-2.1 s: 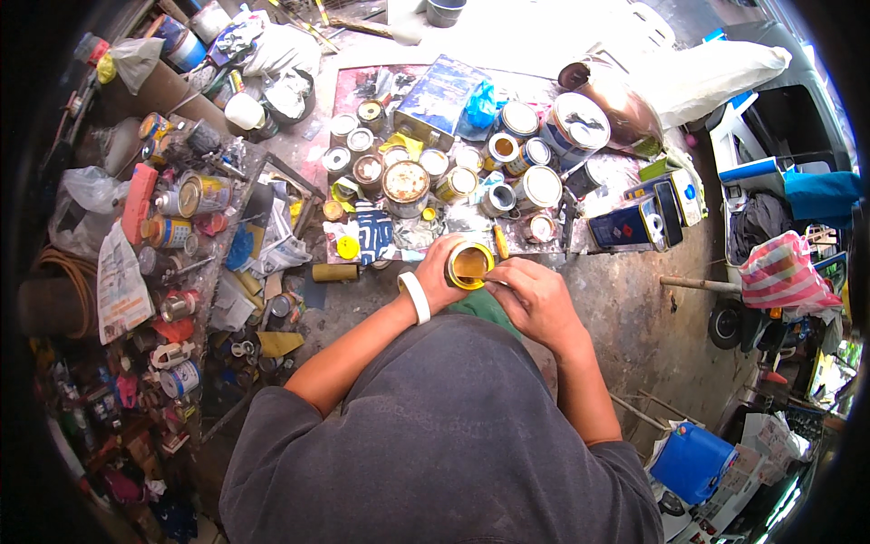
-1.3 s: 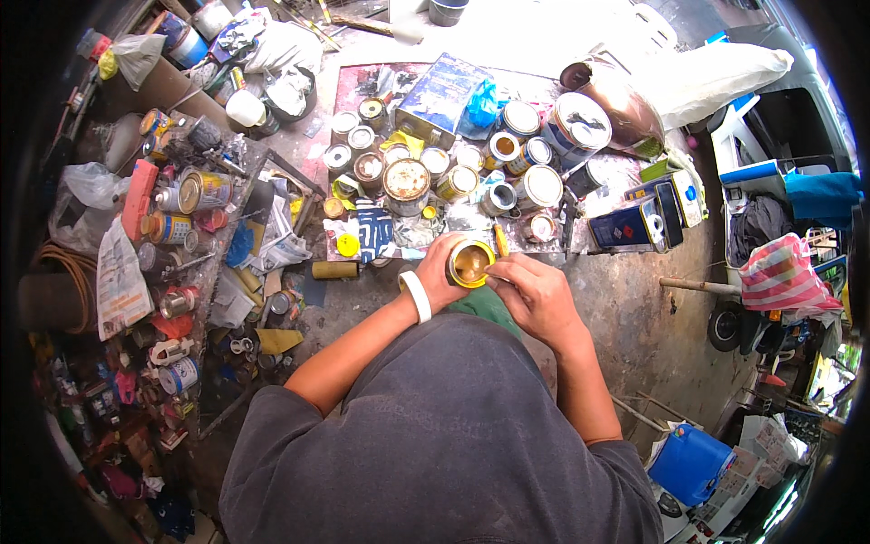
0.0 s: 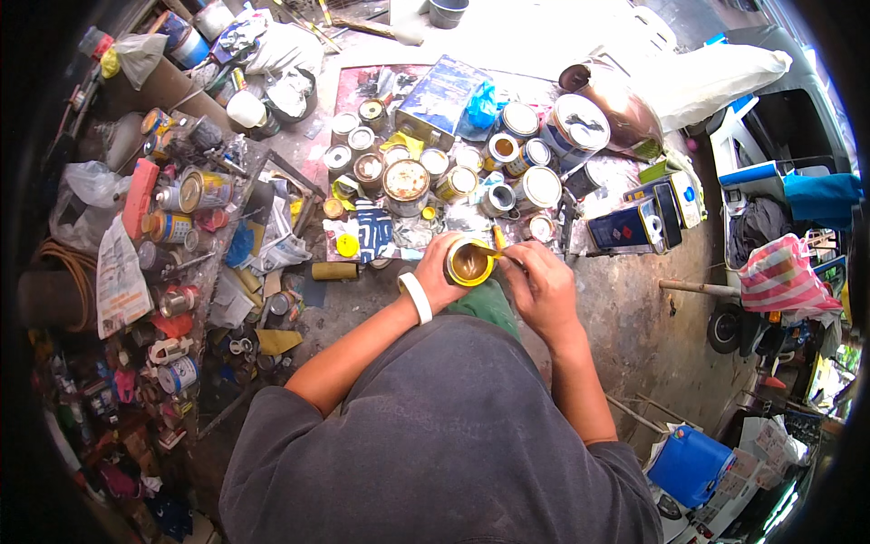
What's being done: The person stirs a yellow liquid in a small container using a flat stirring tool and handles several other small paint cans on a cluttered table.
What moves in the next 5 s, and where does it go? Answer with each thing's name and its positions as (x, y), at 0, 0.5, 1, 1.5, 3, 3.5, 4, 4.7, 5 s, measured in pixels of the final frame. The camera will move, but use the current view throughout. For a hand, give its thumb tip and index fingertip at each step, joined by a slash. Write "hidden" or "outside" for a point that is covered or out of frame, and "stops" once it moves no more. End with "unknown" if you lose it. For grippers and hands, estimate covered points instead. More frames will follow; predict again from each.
small yellow paint can: (469, 262) (467, 257) (467, 257) (465, 252) (477, 283) (541, 334) (556, 390) stops
flat metal stirring tool: (493, 253) (495, 256) (484, 270) (509, 250) (538, 273) (596, 340) (595, 418) (601, 412) (601, 411)
left hand: (476, 281)/(461, 234) (474, 276)/(456, 229) (474, 276)/(459, 231) (469, 269)/(452, 224) (478, 307)/(479, 255) (531, 356)/(549, 315) (549, 403)/(569, 372) stops
right hand: (501, 269)/(507, 260) (503, 267)/(507, 256) (494, 276)/(496, 263) (548, 243)/(544, 239) (594, 264)/(585, 260) (636, 337)/(627, 334) (595, 420)/(600, 416) stops

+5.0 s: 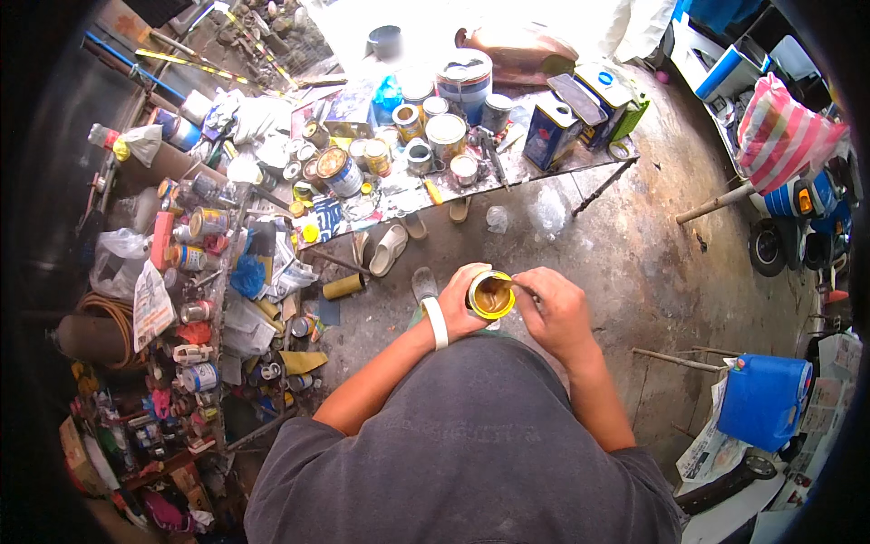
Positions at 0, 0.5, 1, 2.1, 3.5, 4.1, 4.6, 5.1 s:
flat metal stirring tool: (514, 283) (516, 296) (507, 307) (538, 282) (557, 283) (555, 283) (550, 286) (502, 303)
right hand: (516, 296)/(518, 287) (518, 304)/(520, 294) (515, 309)/(514, 298) (569, 272)/(563, 265) (596, 270)/(589, 267) (596, 270)/(588, 267) (579, 275)/(573, 273) (514, 311)/(514, 301)

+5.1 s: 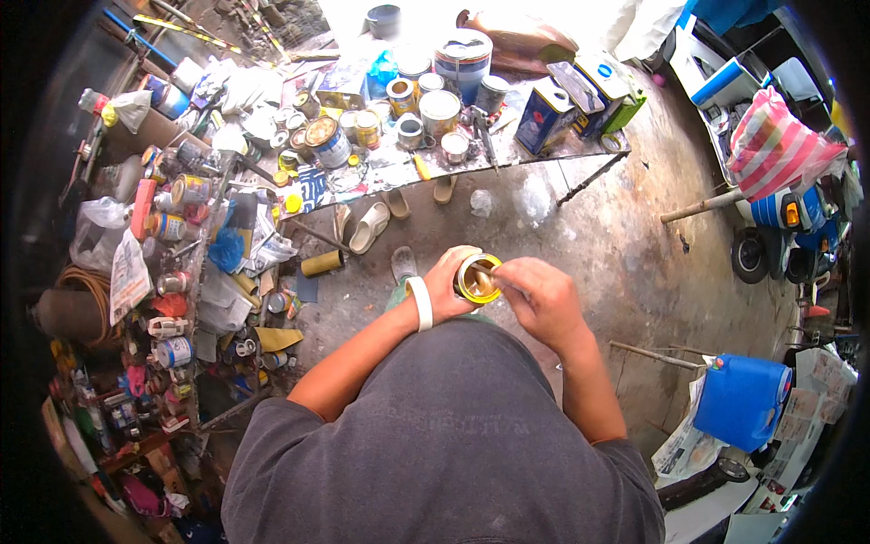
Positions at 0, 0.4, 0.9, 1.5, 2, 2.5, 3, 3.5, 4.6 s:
small yellow paint can: (480, 279) (477, 277) (480, 270) (478, 270) (440, 244) (349, 184) (325, 168) (326, 171) (319, 169)
flat metal stirring tool: (492, 275) (493, 285) (496, 272) (495, 274) (435, 216) (366, 152) (357, 147) (351, 148) (305, 128)
left hand: (484, 300)/(481, 255) (483, 298)/(478, 253) (485, 295)/(478, 247) (485, 293)/(479, 248) (458, 273)/(447, 228) (379, 215)/(362, 179) (357, 205)/(351, 168) (357, 206)/(350, 170) (343, 206)/(328, 168)
right hand: (504, 285)/(505, 274) (499, 288)/(500, 277) (502, 279)/(506, 270) (503, 279)/(504, 269) (466, 235)/(467, 225) (414, 152)/(415, 160) (416, 145)/(416, 148) (408, 147)/(409, 151) (316, 118)/(323, 133)

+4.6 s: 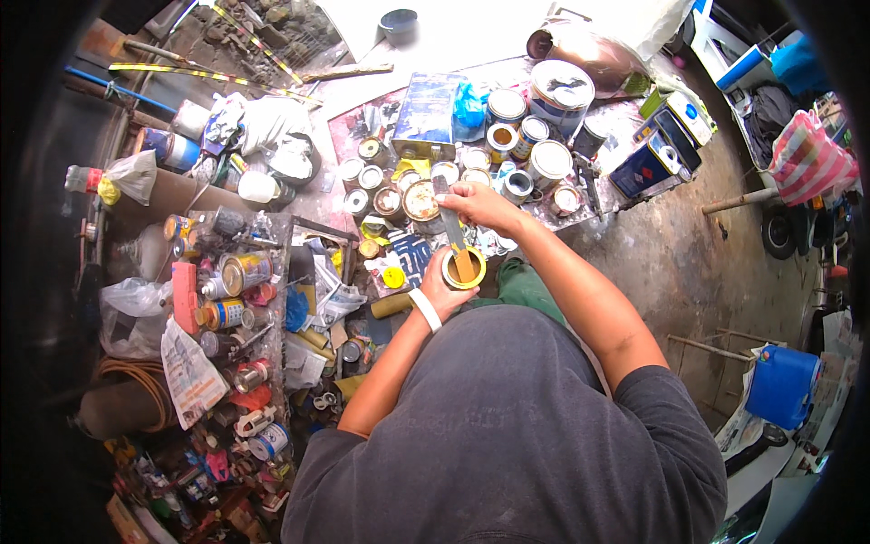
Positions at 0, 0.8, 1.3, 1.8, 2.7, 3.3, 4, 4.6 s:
small yellow paint can: (464, 268) (433, 263) (437, 251) stops
flat metal stirring tool: (453, 228) (409, 237) stops
left hand: (475, 289)/(446, 246) (454, 274)/(419, 252) (457, 258)/(427, 245) (464, 264)/(429, 245) (464, 324)/(459, 319) (501, 321)/(489, 335) (609, 317)/(583, 296) (654, 273)/(636, 280)
right hand: (439, 198)/(447, 214) (570, 318)/(575, 317) (574, 330)/(579, 323) (573, 327)/(577, 318) (572, 318)/(573, 319) (584, 341)/(576, 341) (639, 355)/(623, 366) (700, 254)/(688, 256)

